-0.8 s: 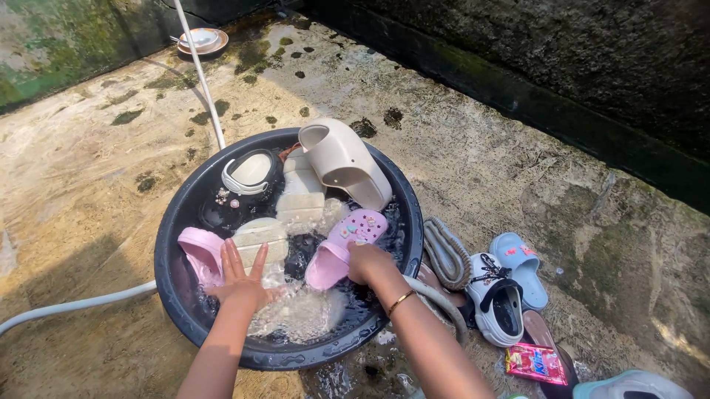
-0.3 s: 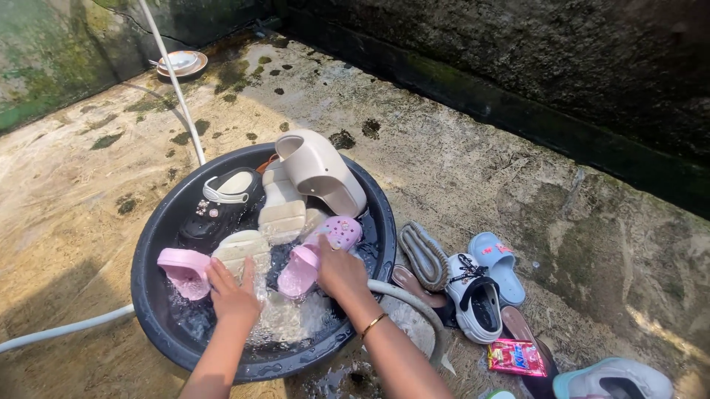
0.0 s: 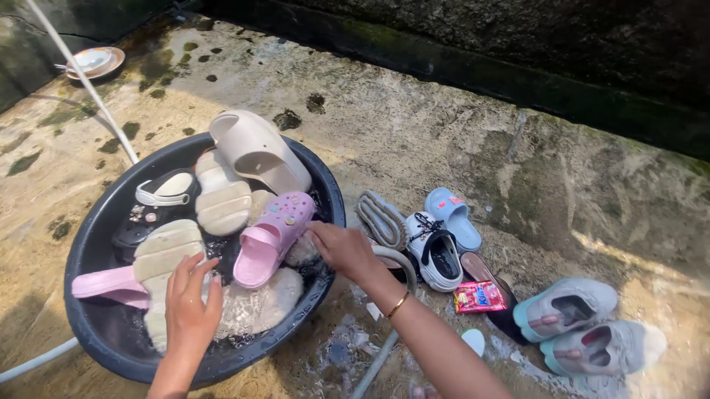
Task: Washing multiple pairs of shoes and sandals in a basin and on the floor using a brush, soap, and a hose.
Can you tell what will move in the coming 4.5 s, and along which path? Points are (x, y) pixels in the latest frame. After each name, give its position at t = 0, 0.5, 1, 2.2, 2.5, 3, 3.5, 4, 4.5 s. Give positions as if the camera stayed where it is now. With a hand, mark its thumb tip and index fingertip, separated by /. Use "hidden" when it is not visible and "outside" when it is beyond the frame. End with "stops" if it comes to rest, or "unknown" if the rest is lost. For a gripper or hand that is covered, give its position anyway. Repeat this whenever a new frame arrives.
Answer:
white clog with black laces and strap: (434, 250) (434, 250) (428, 233) (397, 306) (410, 302) (410, 302) (418, 295) (435, 297) (437, 318)
green and white scrub brush: (473, 342) (473, 342) (473, 342) (473, 342) (473, 342) (480, 325) (454, 274) (440, 295) (417, 298)
grey water hose: (397, 321) (392, 257) (376, 249) (369, 320) (368, 340) (344, 337) (400, 304) stops
cream sandal with ridged sole: (169, 272) (184, 250) (184, 250) (184, 250) (184, 250) (184, 250) hidden hidden hidden
left hand: (220, 284)/(214, 262) (383, 342)/(386, 324) (382, 338)/(376, 318) unknown
right hand: (314, 236)/(314, 226) (489, 292)/(488, 285) (434, 275)/(435, 263) (382, 356)/(377, 352) (429, 336)/(423, 325) (464, 334)/(482, 298) (449, 282)/(454, 257) (436, 305)/(437, 278) (415, 305)/(414, 287)

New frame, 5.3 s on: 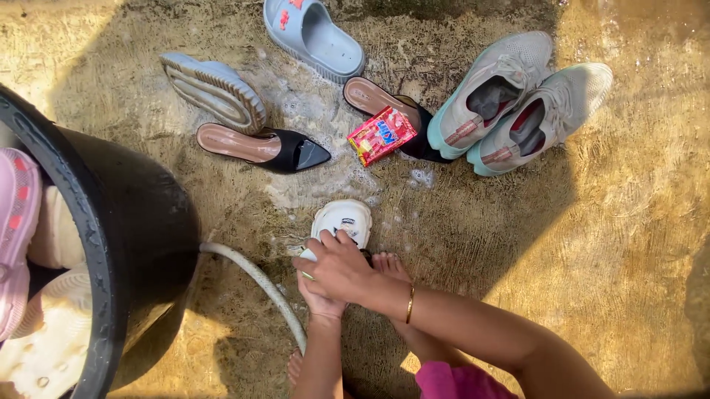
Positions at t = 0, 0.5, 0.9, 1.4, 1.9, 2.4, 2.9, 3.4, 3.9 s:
white clog with black laces and strap: (339, 238) (341, 237) (337, 257) (330, 252) (331, 250) (325, 250) (330, 256) (333, 248) (336, 253)
green and white scrub brush: (308, 262) (302, 258) (310, 216) (348, 204) (353, 193) (348, 192) (337, 227) (366, 226) (355, 265)
left hand: (298, 262)/(326, 243) (289, 262)/(324, 242) (288, 266)/(325, 246) (280, 268)/(319, 243) (282, 265)/(317, 243) (277, 267)/(312, 243) (285, 274)/(317, 247) (285, 272)/(319, 246) (316, 253)/(327, 248)
right hand: (310, 280)/(298, 259) (303, 274)/(297, 259) (310, 238)/(304, 224) (338, 216)/(336, 192) (346, 192)/(352, 174) (341, 196)/(349, 177) (329, 241)/(320, 214) (357, 234)/(369, 204) (345, 275)/(336, 240)

